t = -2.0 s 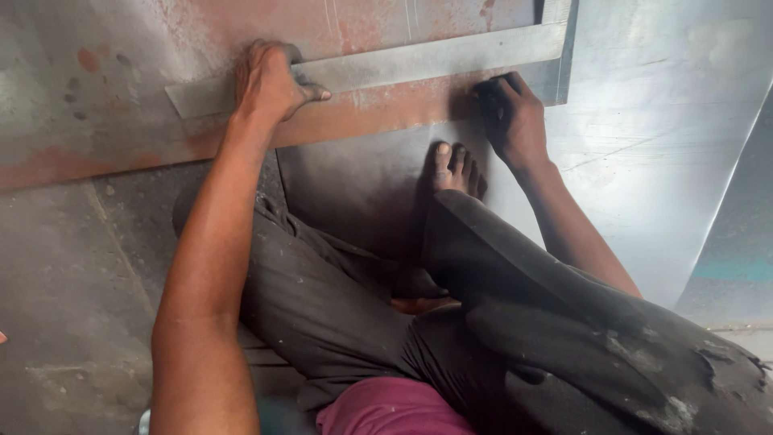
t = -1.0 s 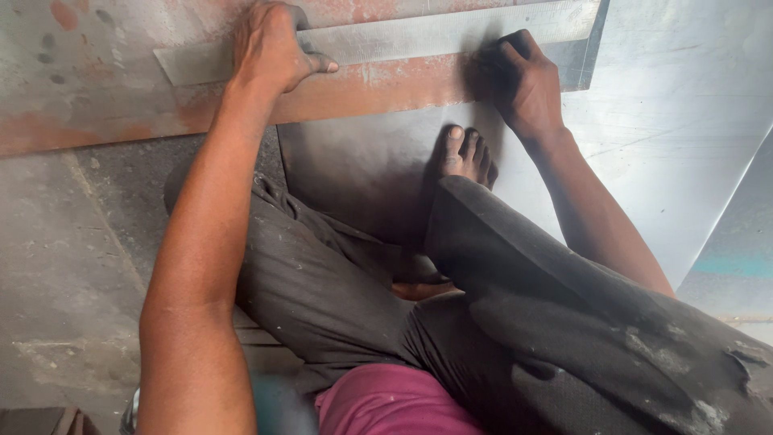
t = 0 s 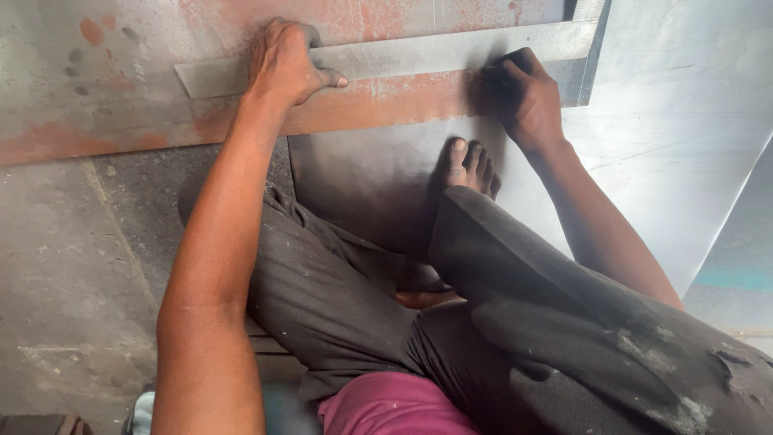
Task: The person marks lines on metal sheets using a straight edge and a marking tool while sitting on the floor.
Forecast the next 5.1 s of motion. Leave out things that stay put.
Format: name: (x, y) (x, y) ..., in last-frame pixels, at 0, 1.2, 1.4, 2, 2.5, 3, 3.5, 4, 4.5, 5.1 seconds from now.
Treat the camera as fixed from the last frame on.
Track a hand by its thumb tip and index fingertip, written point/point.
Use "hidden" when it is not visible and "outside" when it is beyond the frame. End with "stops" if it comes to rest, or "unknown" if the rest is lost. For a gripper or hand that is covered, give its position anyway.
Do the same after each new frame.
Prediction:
L-shaped steel square ruler: (413, 54) (340, 75) (324, 76) (325, 78) (330, 70) (332, 68) (329, 72) (335, 70) (327, 71) (345, 116)
small yellow marking scriber: (493, 80) hidden hidden hidden (467, 102) (468, 91) (474, 115) (463, 92) (449, 102) (382, 102)
left hand: (342, 86)/(314, 54) (266, 113)/(233, 79) (249, 109)/(221, 79) (248, 110)/(207, 80) (249, 98)/(209, 66) (249, 100)/(213, 72) (248, 100)/(213, 67) (251, 102)/(218, 76) (247, 101)/(218, 66) (181, 110)/(175, 108)
right hand: (482, 90)/(486, 75) (469, 127)/(473, 110) (451, 123)/(457, 115) (485, 132)/(481, 113) (466, 106)/(461, 95) (458, 94)/(465, 84) (466, 122)/(461, 121) (454, 99)/(460, 86) (450, 113)/(446, 111) (450, 104)/(460, 93)

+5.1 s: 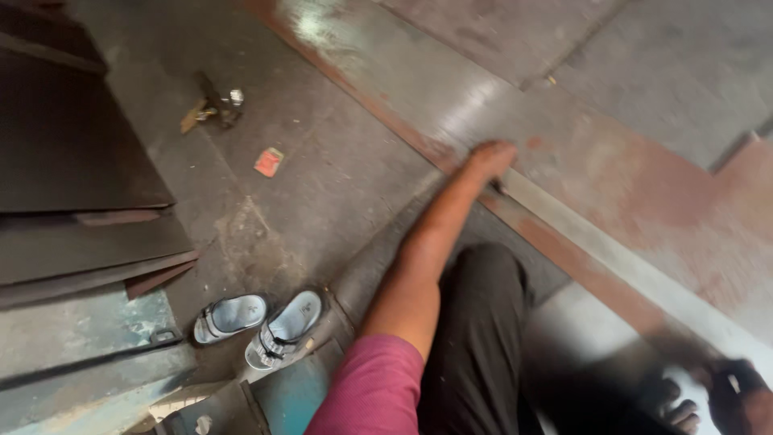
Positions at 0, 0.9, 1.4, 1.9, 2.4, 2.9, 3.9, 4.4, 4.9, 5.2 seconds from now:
L-shaped steel square ruler: (610, 256) (674, 253) (676, 256) (673, 261) (684, 268) (676, 267) (612, 217) (608, 217) (610, 223) (616, 220)
small yellow marking scriber: (652, 275) (585, 211) (592, 212) (585, 212) (592, 217) (628, 255) (707, 339) (706, 330) (704, 321) (684, 293)
left hand: (521, 161)/(518, 157) (534, 171)/(532, 140) (536, 170)/(540, 133) (537, 173)/(538, 139) (539, 171)/(539, 139) (536, 173)/(534, 143) (566, 200)/(571, 168) (555, 196)/(557, 165) (558, 197)/(559, 166) (566, 198)/(575, 160)
right hand: (685, 325)/(697, 327) (582, 218)/(584, 204) (591, 221)/(593, 209) (588, 224)/(591, 221) (586, 215)/(594, 206) (575, 229)/(580, 232) (694, 349)/(735, 321) (730, 363)/(743, 358) (702, 322)/(710, 313) (678, 295)/(688, 288)

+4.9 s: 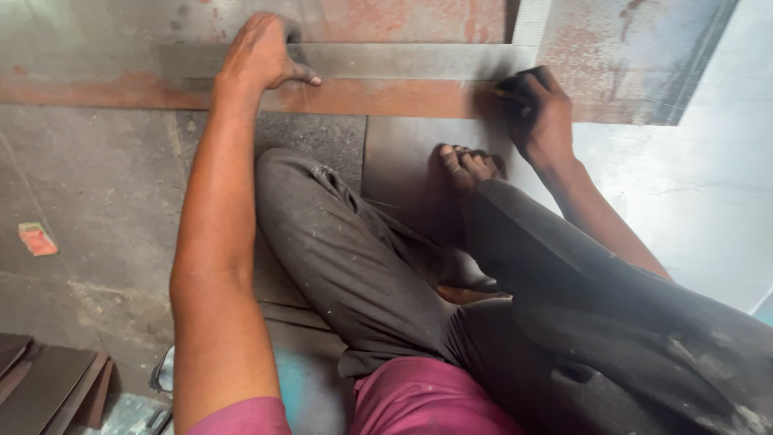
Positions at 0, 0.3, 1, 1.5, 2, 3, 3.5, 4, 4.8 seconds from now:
L-shaped steel square ruler: (380, 60) (382, 53) (383, 55) (386, 53) (389, 49) outside (522, 65) (526, 19) (529, 20)
small yellow marking scriber: (507, 95) (476, 84) (477, 84) (489, 108) (476, 82) hidden hidden hidden hidden
left hand: (315, 82)/(283, 48) (321, 77)/(291, 27) (321, 79)/(292, 29) (319, 73)/(291, 42) (319, 70)/(296, 41) (384, 53)/(352, 25) unknown
right hand: (507, 98)/(506, 85) (473, 90)/(474, 77) (473, 88)/(473, 78) (482, 115)/(475, 113) (471, 88)/(473, 75) (624, 79)/(618, 50) (529, 93)/(562, 69) (519, 115)/(545, 118) (525, 107)/(540, 110)

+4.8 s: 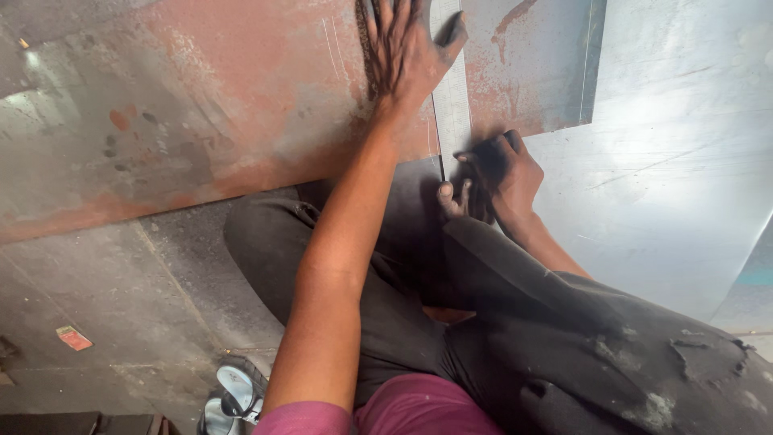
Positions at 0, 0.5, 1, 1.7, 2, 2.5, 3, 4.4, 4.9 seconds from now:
L-shaped steel square ruler: (449, 79) (450, 79) (451, 79) (424, 73) (425, 77) (423, 78) (425, 80) (433, 90) (417, 88)
small yellow marking scriber: hidden (527, 22) hidden hidden hidden (447, 148) (448, 147) hidden (444, 148)
left hand: (461, 22)/outside (462, 24)/outside (450, 35)/outside (434, 11)/outside (430, 8)/outside (429, 20)/outside (432, 23)/outside (427, 15)/outside (432, 22)/outside
right hand: (464, 155)/(479, 154) (534, 28)/(528, 24) unknown

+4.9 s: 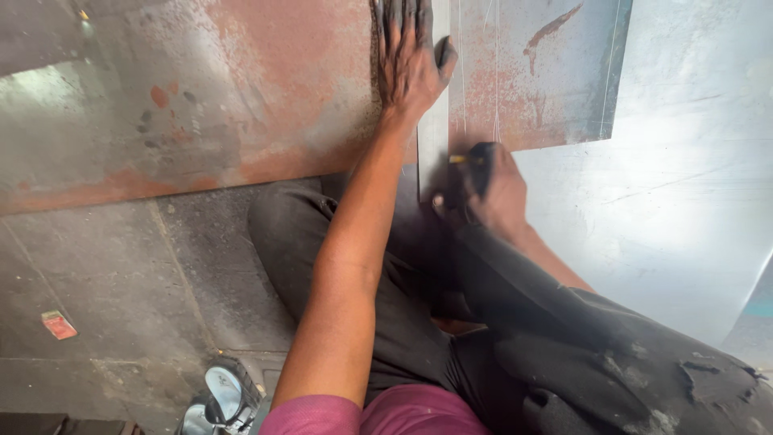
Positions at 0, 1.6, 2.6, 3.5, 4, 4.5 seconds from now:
L-shaped steel square ruler: (436, 103) (444, 102) (445, 104) (410, 112) (415, 108) (415, 107)
small yellow marking scriber: (459, 158) (451, 160) hidden (427, 184) (416, 195) (418, 188)
left hand: (454, 43)/outside (454, 39)/(424, 11) (446, 45)/(429, 7) (421, 50)/(389, 2) (425, 52)/(393, 2) (426, 47)/(397, 14)
right hand: (469, 166)/(479, 151) (437, 191)/(480, 152) unknown

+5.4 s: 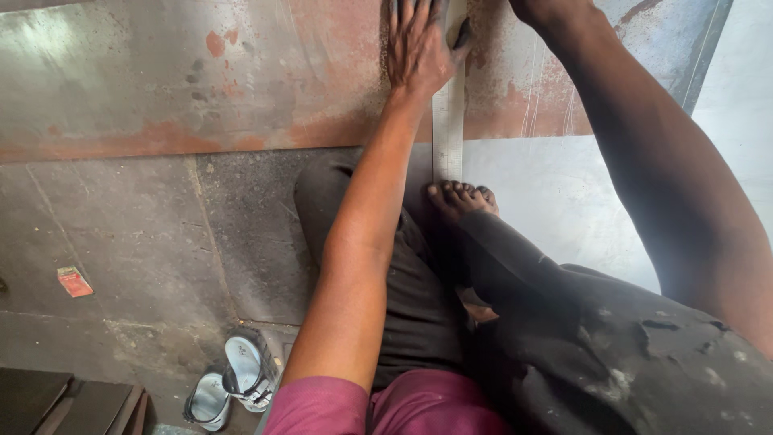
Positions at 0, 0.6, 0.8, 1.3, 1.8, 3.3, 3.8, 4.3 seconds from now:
small yellow marking scriber: (465, 153) (479, 142) (443, 157) (435, 171) (438, 170) (436, 166) (467, 85) hidden
left hand: (464, 44)/outside (458, 29)/outside stops
right hand: (522, 8)/(516, 3) (489, 164)/(477, 134) (467, 174)/(454, 139) (448, 175)/(432, 147) (445, 174)/(439, 154) (443, 185)/(426, 150) (494, 101)/(482, 83) unknown

